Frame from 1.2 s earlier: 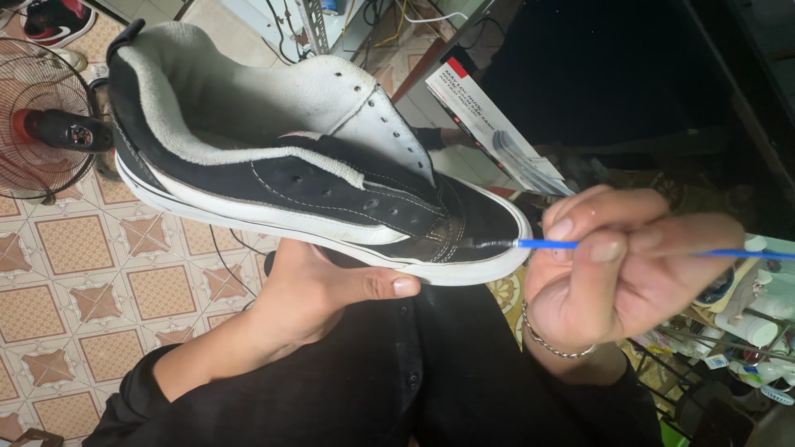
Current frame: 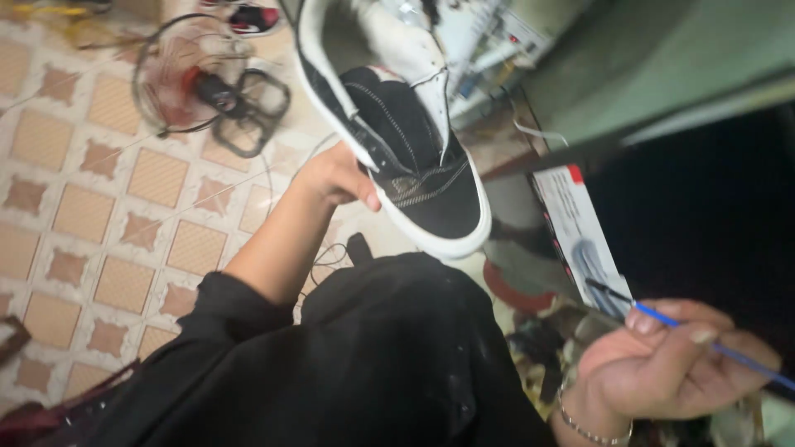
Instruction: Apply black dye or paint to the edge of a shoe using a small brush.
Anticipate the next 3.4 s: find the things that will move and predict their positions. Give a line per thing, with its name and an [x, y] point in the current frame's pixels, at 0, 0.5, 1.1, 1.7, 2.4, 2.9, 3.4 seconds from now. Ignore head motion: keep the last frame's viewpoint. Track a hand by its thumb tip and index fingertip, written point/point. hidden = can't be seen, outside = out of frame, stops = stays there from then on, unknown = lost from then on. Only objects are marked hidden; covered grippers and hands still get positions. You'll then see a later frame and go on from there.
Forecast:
black and white sneaker: [397, 124] [308, 115] [305, 118] [388, 167] outside outside outside
small blue paintbrush: [689, 333] [645, 286] [655, 282] outside hidden hidden hidden
left hand: [373, 209]/[410, 154] [291, 197]/[337, 126] [287, 200]/[333, 144] [356, 199]/[393, 183] [329, 21]/[396, 11] outside outside
right hand: [706, 322]/[718, 335] [667, 283]/[673, 289] [671, 277]/[677, 283] outside unknown

